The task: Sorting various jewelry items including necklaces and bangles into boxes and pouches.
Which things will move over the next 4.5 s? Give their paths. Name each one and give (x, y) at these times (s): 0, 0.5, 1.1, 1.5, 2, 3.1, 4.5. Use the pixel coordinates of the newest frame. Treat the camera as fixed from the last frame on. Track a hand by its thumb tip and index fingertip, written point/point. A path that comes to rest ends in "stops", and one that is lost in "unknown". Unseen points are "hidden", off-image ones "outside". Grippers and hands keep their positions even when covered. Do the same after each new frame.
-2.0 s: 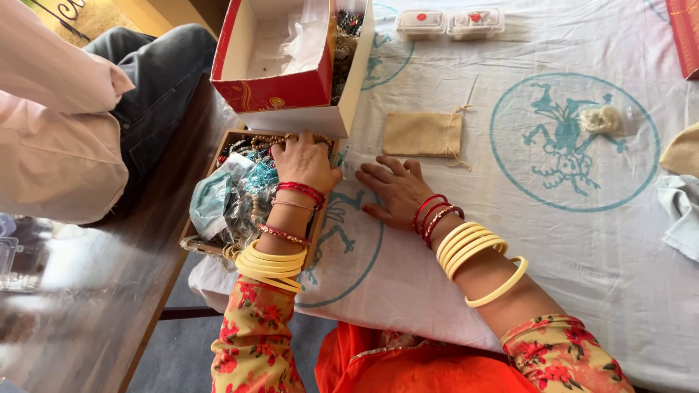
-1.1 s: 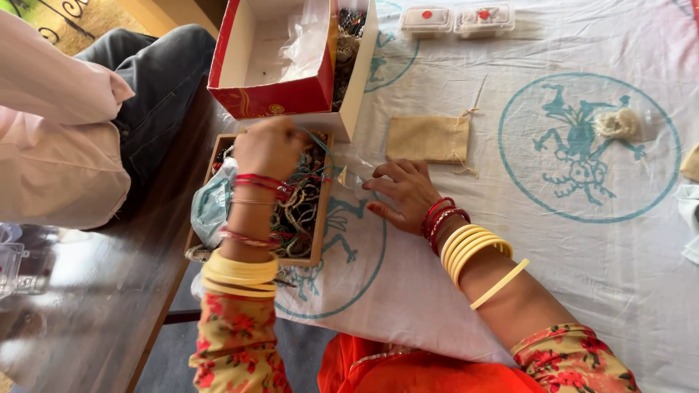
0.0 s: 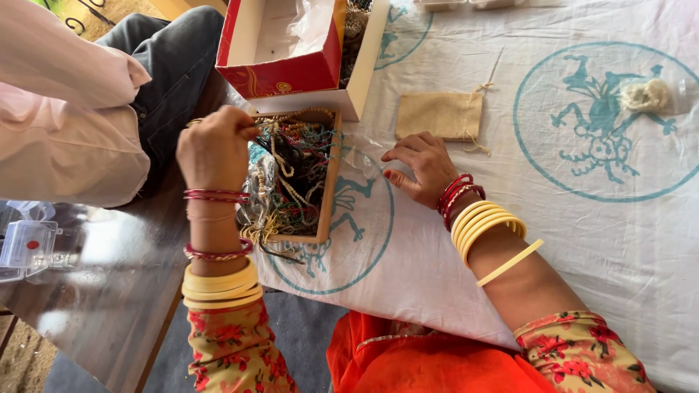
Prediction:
white pearl necklace: (280, 158) (343, 149) (539, 135) (566, 169) (565, 180) hidden (555, 198)
light blue cloth: outside outside outside outside outside (632, 119) (632, 117)
left hand: (259, 125)/(249, 128) (337, 65)/(319, 48) (524, 93)/(513, 38) (495, 140)/(492, 138) (482, 167)/(473, 165) (510, 176)/(516, 156) (523, 180)/(516, 171)
right hand: (384, 177)/(386, 163) (393, 171)/(389, 153) (574, 151)/(558, 147) (639, 178)/(624, 193) outside (567, 181)/(547, 167) (566, 188)/(554, 166)

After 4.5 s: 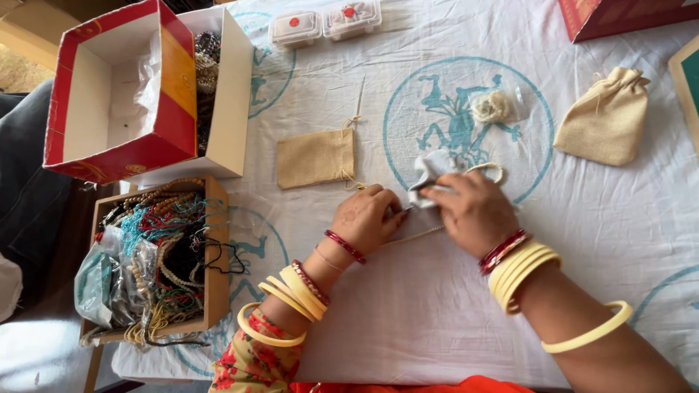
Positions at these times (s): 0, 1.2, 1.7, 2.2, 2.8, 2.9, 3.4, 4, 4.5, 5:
white pearl necklace: (431, 227) (419, 213) (478, 181) (483, 183) (426, 226) (451, 211) (424, 228) (423, 220) (421, 218) (428, 220)
light blue cloth: (435, 175) (439, 175) (431, 184) (432, 183) (441, 175) (437, 183) (455, 163) (470, 155) (468, 149) (483, 145)
left hand: (401, 216)/(393, 207) (386, 223)/(376, 217) (404, 217)/(400, 201) (401, 215)/(384, 205) (407, 216)/(394, 204) (408, 223)/(404, 204) (394, 243)/(371, 227) (391, 217)/(367, 213) (375, 209)/(362, 197) (375, 218)/(366, 215)
right hand: (439, 215)/(421, 198) (435, 212)/(422, 197) (433, 214)/(421, 202) (436, 204)/(433, 188) (449, 194)/(447, 182) (437, 210)/(427, 200) (460, 183)/(460, 169) (469, 180)/(467, 167) (476, 177)/(472, 163) (486, 183)/(474, 172)

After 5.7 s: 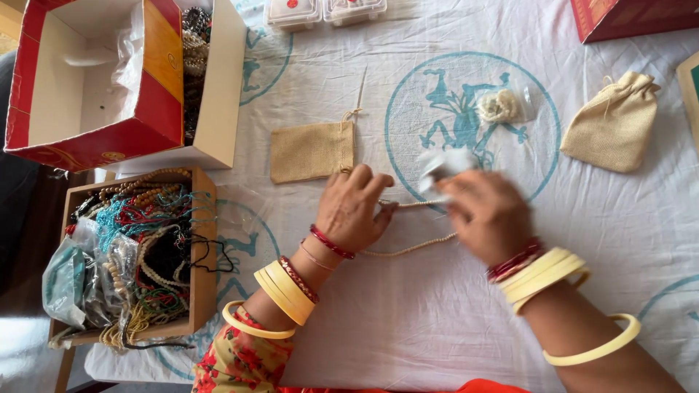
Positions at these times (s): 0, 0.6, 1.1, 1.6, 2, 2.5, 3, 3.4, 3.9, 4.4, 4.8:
white pearl necklace: (415, 224) (432, 206) (428, 198) (425, 198) (469, 185) (442, 195) (430, 205) (405, 193) (420, 209) (431, 212) (400, 181)
light blue cloth: (444, 170) (408, 197) (422, 184) (495, 165) (410, 193) (588, 183) (578, 190) stops
left hand: (389, 200)/(380, 186) (383, 206)/(370, 190) (377, 209)/(368, 193) (374, 217)/(364, 207) (382, 211)/(377, 198) (385, 207)/(371, 198) (407, 210)/(415, 199) (389, 194)/(406, 180) (414, 220)/(429, 219) (416, 221)/(422, 204) (398, 210)/(408, 166)
right hand: (464, 189)/(461, 172) (440, 200)/(428, 190) (458, 204)/(443, 207) (515, 183)/(503, 188) (445, 220)/(420, 208) (533, 180)/(518, 168) (440, 212)/(442, 202) (425, 216)/(429, 208) (440, 207)/(450, 206) (430, 223)/(442, 217) (417, 230)/(429, 222)

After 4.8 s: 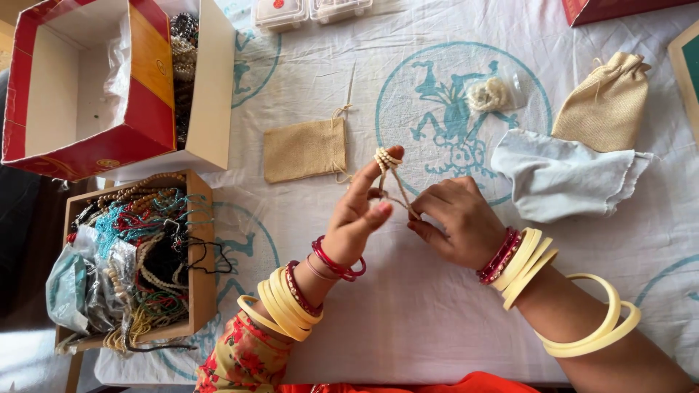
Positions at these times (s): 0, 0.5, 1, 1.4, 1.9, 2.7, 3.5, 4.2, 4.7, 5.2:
white pearl necklace: (389, 172) (408, 191) (410, 182) (404, 207) (404, 207) (397, 221) (409, 215) (397, 230) stops
small clear plastic bag: hidden hidden hidden hidden hidden (230, 209) (230, 209) (230, 209) (273, 207) (325, 205)
left hand: (388, 202)/(396, 157) (410, 222)/(420, 205) (418, 221)/(415, 171) (415, 221)/(413, 209) (417, 220)/(411, 207) (406, 224)/(389, 190) (413, 221)/(405, 206) (351, 173)/(345, 165) (229, 174)/(213, 176) (242, 218)/(238, 207)
right hand: (410, 222)/(421, 213) (427, 199)/(428, 198) (426, 196)/(428, 189) (408, 217)/(419, 196) (414, 212)/(407, 188) (417, 233)/(412, 220) (425, 215)/(422, 203) (426, 211)/(425, 188) (387, 245)/(374, 217) (395, 248)/(376, 203)

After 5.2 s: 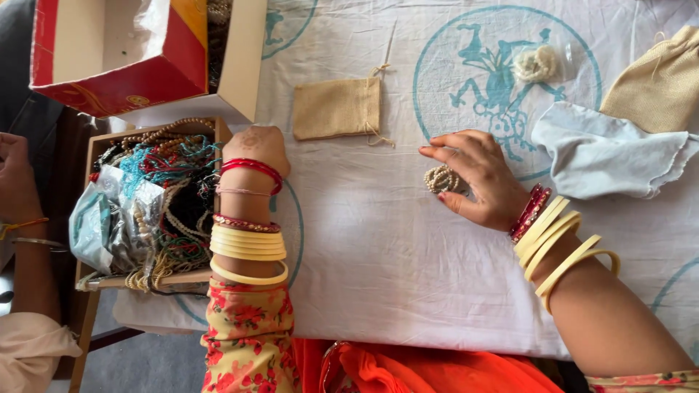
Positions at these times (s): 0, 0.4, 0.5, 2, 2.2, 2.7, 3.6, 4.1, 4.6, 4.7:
white pearl necklace: (441, 179) (441, 179) (441, 179) (441, 179) (438, 185) (454, 167) (445, 175) (441, 180) (436, 191) (434, 198)
small clear plastic bag: (365, 154) (419, 153) (443, 160) (424, 159) (416, 156) (436, 167) (445, 183) (440, 188) (437, 190) (435, 197)
left hand: (273, 167)/(269, 156) (419, 158)/(414, 141) (437, 165)/(433, 153) (434, 151)/(432, 126) (416, 152)/(421, 118) (422, 171)/(441, 136) (449, 194)/(461, 137) (455, 196)/(457, 132) (454, 212)/(464, 132) (453, 217)/(467, 134)
right hand: (432, 204)/(417, 156) (437, 187)/(447, 158) (442, 180)/(455, 153) (451, 185)/(449, 150) (447, 205)/(435, 156) (458, 172)/(456, 159) (451, 181)/(454, 162) (454, 182)/(457, 157) (453, 201)/(452, 177) (446, 211)/(448, 191)

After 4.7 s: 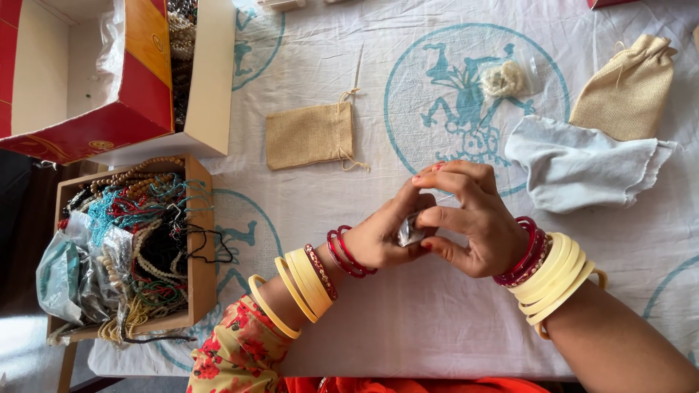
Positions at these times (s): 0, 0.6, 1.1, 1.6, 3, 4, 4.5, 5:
white pearl necklace: (410, 229) hidden hidden hidden (416, 187) (433, 117) (447, 95) (471, 98)
small clear plastic bag: (410, 229) (421, 197) (427, 194) (432, 204) (415, 187) (433, 116) (448, 95) (471, 98)
left hand: (431, 245)/(438, 161) (417, 197)/(419, 183) (411, 188)/(414, 184) (425, 202)/(421, 186) (403, 188)/(399, 169) (433, 113)/(420, 72) (444, 79)/(431, 59) (473, 124)/(470, 81)
right hand: (421, 243)/(422, 222) (432, 193)/(441, 184) (430, 208)/(431, 193) (434, 194)/(438, 186) (530, 121)/(546, 106) (528, 125)/(525, 125) (522, 128)/(521, 129) (519, 132)/(518, 134)

